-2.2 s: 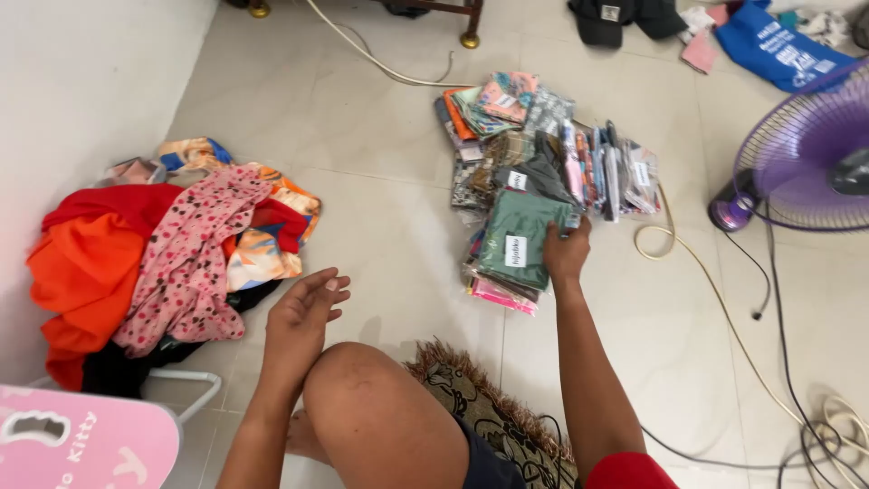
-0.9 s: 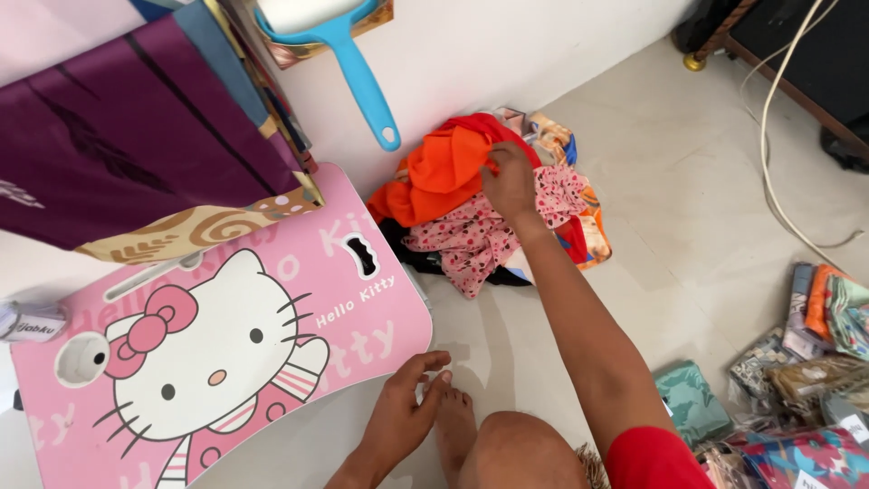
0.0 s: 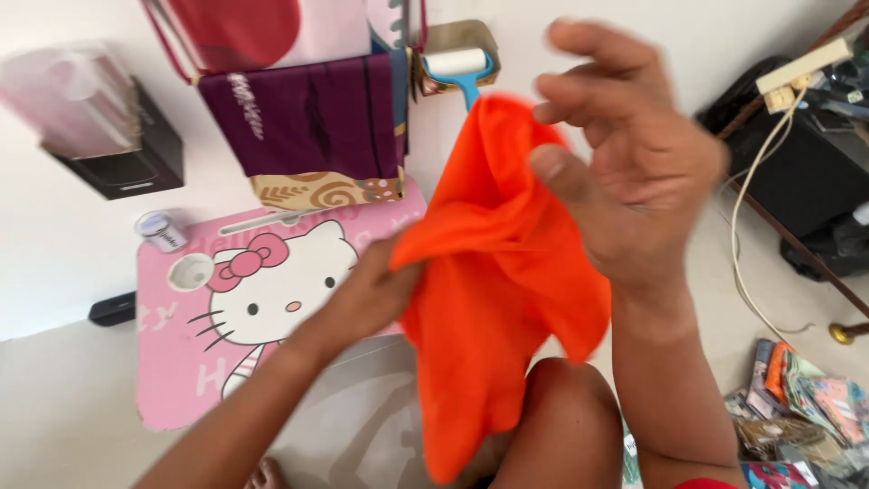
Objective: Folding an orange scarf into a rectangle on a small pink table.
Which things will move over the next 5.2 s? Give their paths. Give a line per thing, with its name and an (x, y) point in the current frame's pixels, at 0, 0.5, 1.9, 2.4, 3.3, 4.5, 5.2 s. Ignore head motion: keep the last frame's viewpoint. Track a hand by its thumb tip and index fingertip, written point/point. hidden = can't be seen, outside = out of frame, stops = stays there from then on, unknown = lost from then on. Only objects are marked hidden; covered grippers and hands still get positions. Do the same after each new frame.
orange scarf: (496, 278) (228, 344) (135, 443) (210, 359) (226, 336) (207, 336) (210, 361)
left hand: (418, 259)/(434, 269) (194, 218)/(210, 216) (242, 258)/(222, 310) (135, 239)/(120, 284) (65, 306)/(76, 281) (10, 301)/(24, 272) (159, 291)/(171, 256)
right hand: (543, 147)/(549, 80) (326, 223)/(334, 226) (265, 317)/(268, 289) (373, 232)/(365, 228) (430, 210)/(420, 197) (454, 177)/(464, 172) (379, 201)/(375, 187)

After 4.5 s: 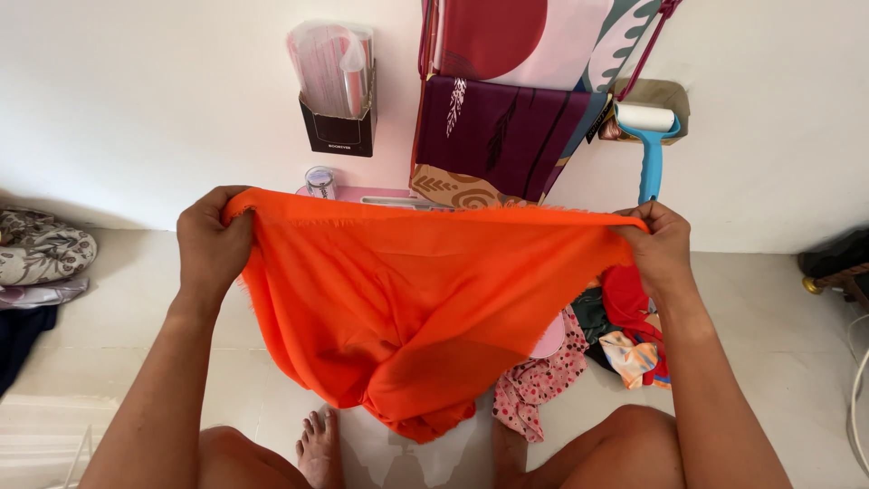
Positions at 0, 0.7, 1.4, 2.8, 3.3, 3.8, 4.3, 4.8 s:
orange scarf: (414, 302) (424, 325) (452, 339) (435, 322) (427, 350) (441, 323) (448, 324) (379, 376)
left hand: (243, 215)/(257, 195) (346, 244)/(361, 217) (460, 284)/(459, 282) (378, 254)/(386, 251) (436, 283)/(429, 282) (373, 281)/(371, 276) (347, 278)/(351, 272) (339, 222)/(361, 209)
right hand: (611, 223)/(625, 223) (551, 227)/(548, 213) (511, 248)/(510, 229) (588, 207)/(577, 196) (469, 276)/(470, 269) (549, 222)/(561, 238) (574, 215)/(588, 239) (407, 485)/(446, 476)

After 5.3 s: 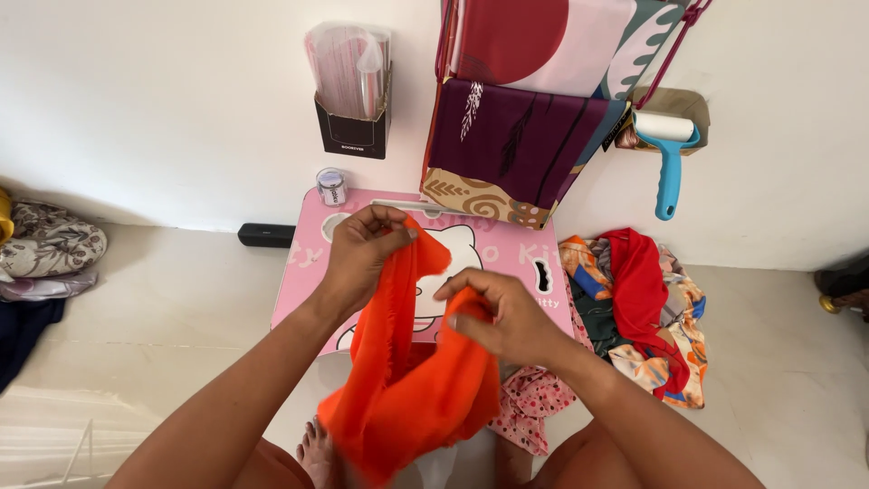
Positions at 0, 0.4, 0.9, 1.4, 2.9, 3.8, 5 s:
orange scarf: (407, 374) (410, 372) (412, 373) (415, 378) (422, 378) (423, 376) (466, 303)
left hand: (421, 235)/(408, 219) (414, 274)/(415, 247) (403, 277)/(426, 253) (465, 313)/(454, 278) (453, 287)/(473, 284) (451, 292)/(456, 279) (273, 254)/(292, 234)
right hand: (453, 322)/(437, 299) (455, 303)/(450, 285) (451, 308)/(438, 260) (467, 297)/(465, 290) (467, 281)/(467, 269) (475, 273)/(474, 266) (670, 204)/(675, 203)

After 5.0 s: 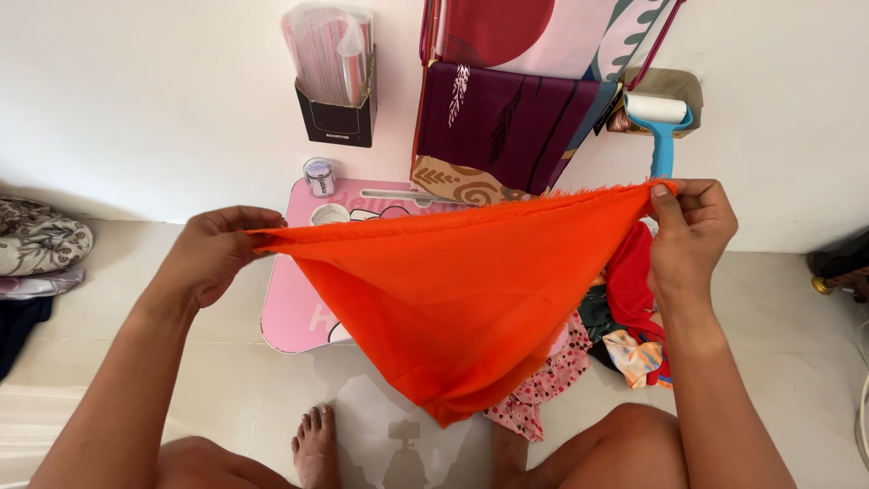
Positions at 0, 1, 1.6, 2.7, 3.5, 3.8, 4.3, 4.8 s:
orange scarf: (455, 292) (423, 308) (423, 291) (423, 295) (404, 316) (406, 352) (411, 337) (380, 315)
left hand: (257, 247)/(276, 225) (122, 205)/(105, 189) (197, 227)/(226, 217) (192, 195)/(193, 190) (309, 201)/(310, 183) (480, 281)/(470, 224) (442, 236)/(441, 229) (337, 194)/(320, 196)
right hand: (660, 186)/(665, 186) (775, 200)/(776, 202) (638, 191)/(643, 195) (692, 188)/(703, 192) (527, 209)/(530, 203) (485, 254)/(487, 239) (448, 298)/(445, 265) (423, 356)/(412, 340)

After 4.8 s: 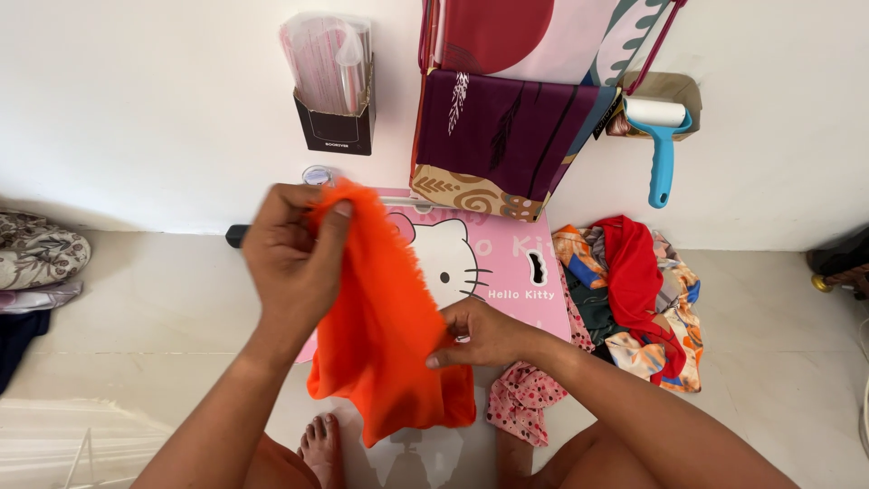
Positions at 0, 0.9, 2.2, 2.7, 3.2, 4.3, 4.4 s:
orange scarf: (383, 326) (375, 309) (431, 358) (429, 365) (417, 352) (396, 308) (399, 298)
left hand: (339, 206)/(322, 208) (107, 217)/(103, 219) (485, 303)/(472, 252) (467, 302)/(468, 270) (435, 268)/(437, 269) (249, 229)/(280, 226) (236, 223)/(264, 219)
right hand: (427, 366)/(416, 350) (526, 262)/(512, 244) (496, 281)/(474, 247) (481, 296)/(458, 263) (461, 307)/(443, 280) (534, 282)/(518, 275) (560, 285)/(535, 261)

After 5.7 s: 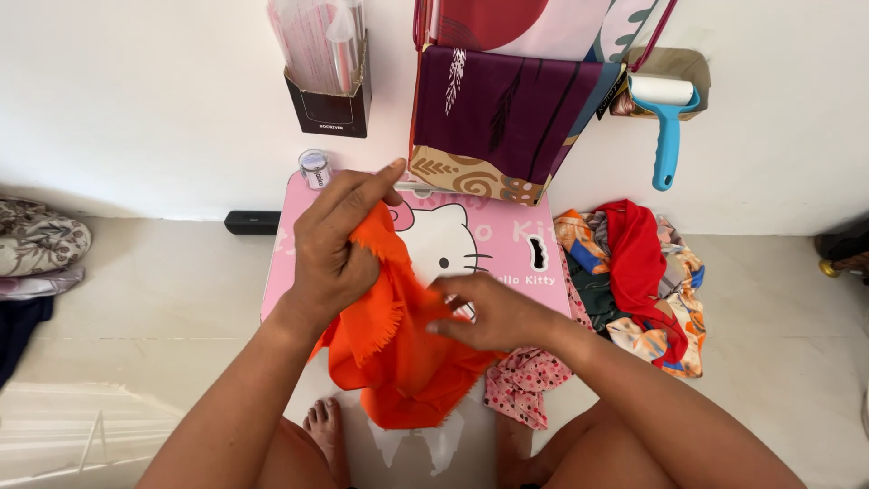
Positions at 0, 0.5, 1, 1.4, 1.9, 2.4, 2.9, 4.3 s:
orange scarf: (394, 333) (376, 329) (378, 328) (373, 322) (371, 322) (363, 322) (369, 326) (380, 308)
left hand: (354, 216)/(403, 164) (333, 207)/(358, 156) (328, 198)/(358, 150) (300, 191)/(323, 137) (328, 194)/(348, 143) (286, 191)/(314, 137) (293, 203)/(330, 145) (277, 217)/(316, 211)
right hand: (436, 326)/(423, 308) (424, 327)/(429, 337) (413, 314)/(414, 309) (426, 324)/(428, 326) (414, 333)/(412, 322) (423, 293)/(427, 295) (423, 313)/(406, 319) (467, 279)/(459, 286)

